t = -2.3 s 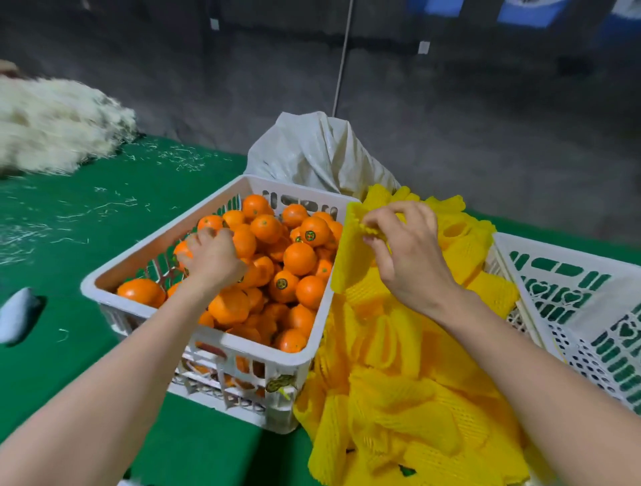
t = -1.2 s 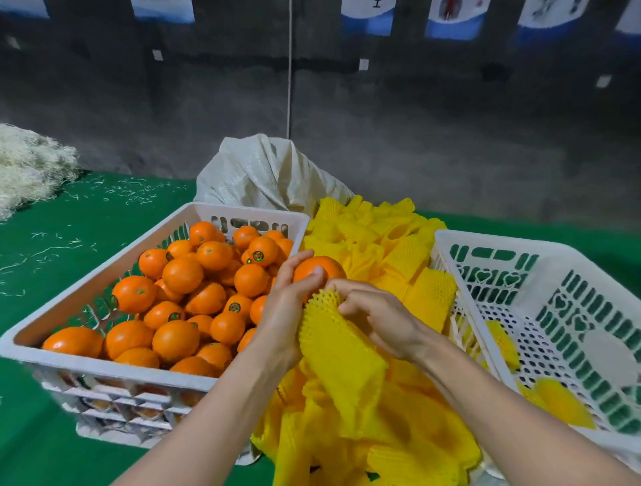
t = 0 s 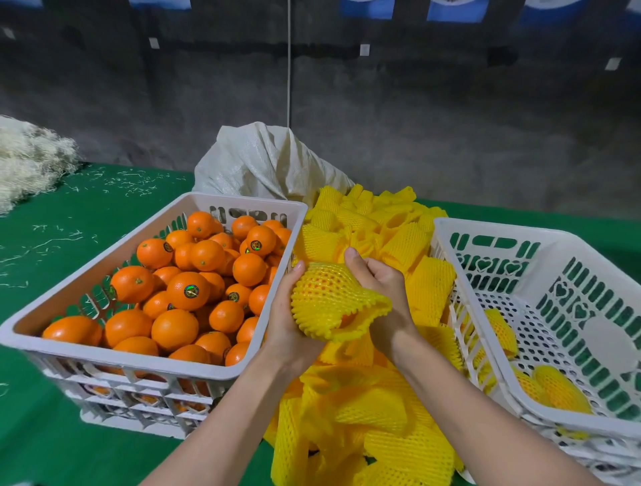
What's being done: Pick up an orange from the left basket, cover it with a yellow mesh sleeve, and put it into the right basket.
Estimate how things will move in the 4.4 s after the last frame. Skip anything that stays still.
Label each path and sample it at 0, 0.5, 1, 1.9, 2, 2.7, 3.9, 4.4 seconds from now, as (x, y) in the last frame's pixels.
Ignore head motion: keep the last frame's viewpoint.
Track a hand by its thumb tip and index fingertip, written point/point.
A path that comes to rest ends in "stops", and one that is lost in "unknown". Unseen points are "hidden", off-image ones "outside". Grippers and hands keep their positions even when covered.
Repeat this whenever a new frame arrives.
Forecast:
orange: (325, 299) (340, 311) (351, 316) (369, 335) (373, 342) (376, 336) (505, 331) (498, 328)
yellow mesh sleeve: (335, 302) (348, 313) (357, 318) (369, 338) (372, 344) (376, 334) (504, 328) (498, 326)
left hand: (310, 266)/(342, 264) (314, 257)/(312, 301) (313, 266)/(322, 288) (380, 308)/(362, 292) (379, 317)/(360, 290) (371, 292)/(366, 298) (508, 335)/(507, 335) (392, 319)/(402, 313)
right hand: (345, 247)/(349, 287) (361, 282)/(329, 294) (362, 279)/(335, 286) (385, 285)/(377, 300) (386, 287)/(378, 304) (350, 353)/(368, 295) (494, 344)/(512, 327) (418, 296)/(410, 290)

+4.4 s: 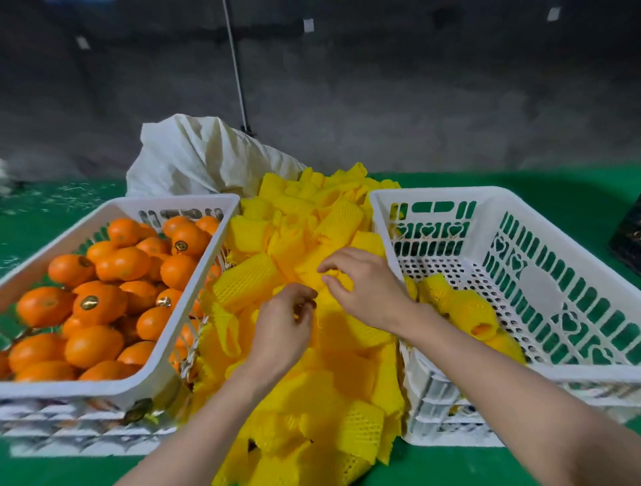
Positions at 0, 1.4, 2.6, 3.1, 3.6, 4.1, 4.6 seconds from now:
orange: hidden (184, 236) hidden hidden (272, 304) (273, 334) (277, 338)
yellow mesh sleeve: hidden (256, 276) (264, 338) (293, 338) (262, 350) (283, 348) (285, 352)
left hand: (306, 302)/(317, 294) (201, 233)/(180, 223) unknown
right hand: (323, 275)/(319, 270) (249, 276)/(250, 265) (269, 290)/(247, 277) (297, 283)/(296, 295) (282, 318)/(285, 334) (303, 291)/(306, 318) (311, 305)/(285, 328)

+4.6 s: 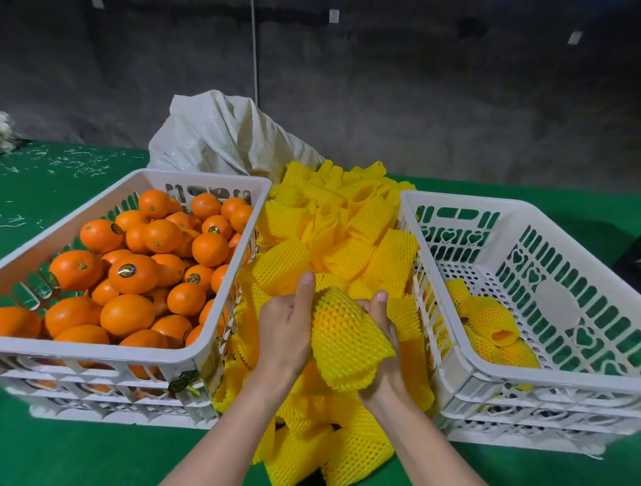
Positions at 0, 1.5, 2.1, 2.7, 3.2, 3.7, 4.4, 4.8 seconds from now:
orange: (339, 323) (343, 312) (342, 323) (344, 312) (402, 297) (460, 268) (445, 262) (445, 262)
yellow mesh sleeve: (347, 337) (340, 318) (340, 331) (344, 312) (402, 300) (459, 267) (445, 262) (445, 262)
left hand: (314, 264)/(305, 327) (330, 268)/(356, 285) (334, 280)/(362, 294) (319, 264)/(343, 282) (381, 243)/(369, 293) (452, 284)/(458, 272) (381, 272)/(382, 266) (303, 293)/(305, 294)
right hand: (373, 295)/(339, 314) (373, 278)/(360, 295) (364, 267)/(360, 306) (337, 317)/(330, 275) (382, 301)/(395, 262) (444, 272)/(465, 239) (384, 244)/(377, 237) (378, 323)/(354, 309)

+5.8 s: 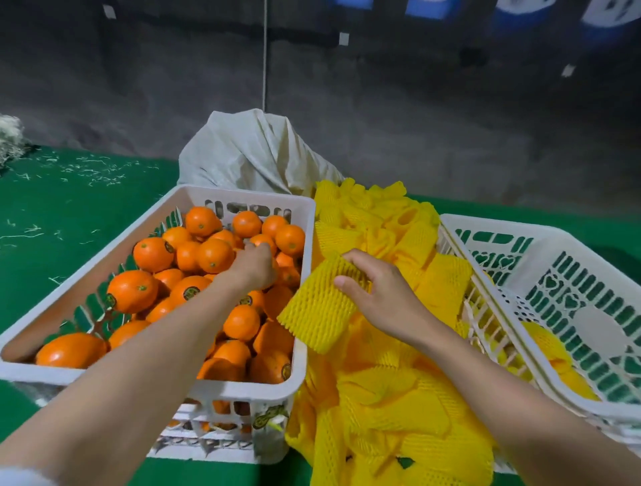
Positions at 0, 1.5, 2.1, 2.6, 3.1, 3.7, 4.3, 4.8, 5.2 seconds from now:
orange: (260, 263) (400, 294) (408, 311) (401, 323) (399, 319) (401, 328) (402, 324) (396, 319) (463, 300)
yellow mesh sleeve: (322, 304) (401, 354) (383, 331) (392, 322) (391, 318) (395, 326) (395, 325) (390, 320) (456, 296)
left hand: (274, 271)/(267, 260) (423, 302)/(423, 280) (404, 285)/(444, 328) (396, 289)/(434, 301) (389, 281)/(409, 300) (384, 288)/(385, 328) (418, 291)/(431, 316) (418, 291)/(418, 303) (457, 277)/(476, 289)
right hand: (332, 273)/(331, 273) (432, 311)/(434, 309) (436, 315)/(442, 327) (452, 284)/(448, 313) (450, 285)/(418, 308) (432, 300)/(409, 310) (450, 298)/(437, 292) (460, 312)/(451, 292) (491, 320)/(515, 283)

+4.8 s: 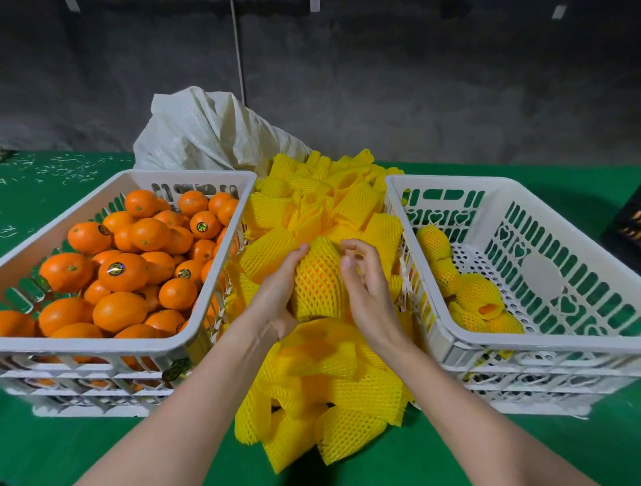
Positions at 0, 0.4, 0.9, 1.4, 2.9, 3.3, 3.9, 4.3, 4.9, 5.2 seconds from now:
orange: (319, 278) (379, 253) (469, 245) (477, 261) stops
yellow mesh sleeve: (319, 280) (379, 250) (467, 244) (477, 261) stops
orange: (178, 293) (178, 293) (178, 293) (178, 293) (179, 289) (201, 227) (302, 255) (313, 280) (320, 279) (327, 282)
yellow mesh sleeve: hidden hidden hidden hidden (285, 270) (282, 285) (315, 340) (348, 290) (330, 284) (334, 284)
left hand: (313, 245)/(326, 258) (346, 227)/(373, 238) (460, 271)/(465, 257) (435, 260)/(444, 250) (185, 293)/(183, 278) (208, 236)/(220, 200) (306, 252)/(311, 227) (323, 264)/(331, 248) (297, 250)/(326, 255) (303, 254)/(303, 250)
right hand: (335, 258)/(336, 241) (366, 263)/(391, 227) (466, 251)/(474, 225) (440, 262)/(443, 225) (285, 244)/(291, 237) (293, 244)/(280, 240) (312, 294)/(304, 293) (337, 264)/(334, 263) (350, 242)/(350, 266) (355, 248)/(349, 283)

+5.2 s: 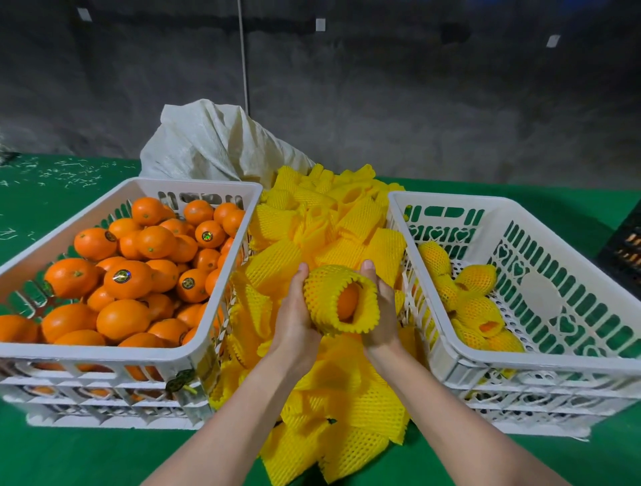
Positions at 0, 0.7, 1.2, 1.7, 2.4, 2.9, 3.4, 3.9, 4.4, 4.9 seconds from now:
orange: (338, 298) (335, 299) (334, 300) (332, 306) (425, 268) (525, 310) (518, 314) (510, 318) stops
yellow mesh sleeve: (340, 299) (337, 299) (334, 299) (330, 304) (401, 259) (510, 313) (520, 318) stops
orange with a sticker: (128, 280) (128, 280) (128, 280) (128, 280) (128, 280) (128, 280) (128, 280) (128, 280) (117, 277) (184, 225)
yellow mesh sleeve: hidden hidden hidden hidden hidden (357, 305) (357, 305) (341, 308) (313, 273) (289, 291)
left hand: (312, 268)/(312, 265) (304, 262)/(302, 306) (312, 263)/(317, 280) (331, 271)/(354, 290) (361, 266)/(377, 265) (490, 320)/(493, 312) (452, 289)/(466, 286) (270, 262)/(277, 258) (149, 290)/(127, 265) (190, 215)/(191, 198)
right hand: (363, 264)/(358, 298) (352, 265)/(324, 277) (348, 272)/(329, 278) (353, 278)/(348, 301) (383, 271)/(398, 238) (502, 308)/(510, 272) (439, 247)/(436, 234) (334, 297)/(349, 288) (323, 263)/(326, 258) (312, 261)/(312, 261)

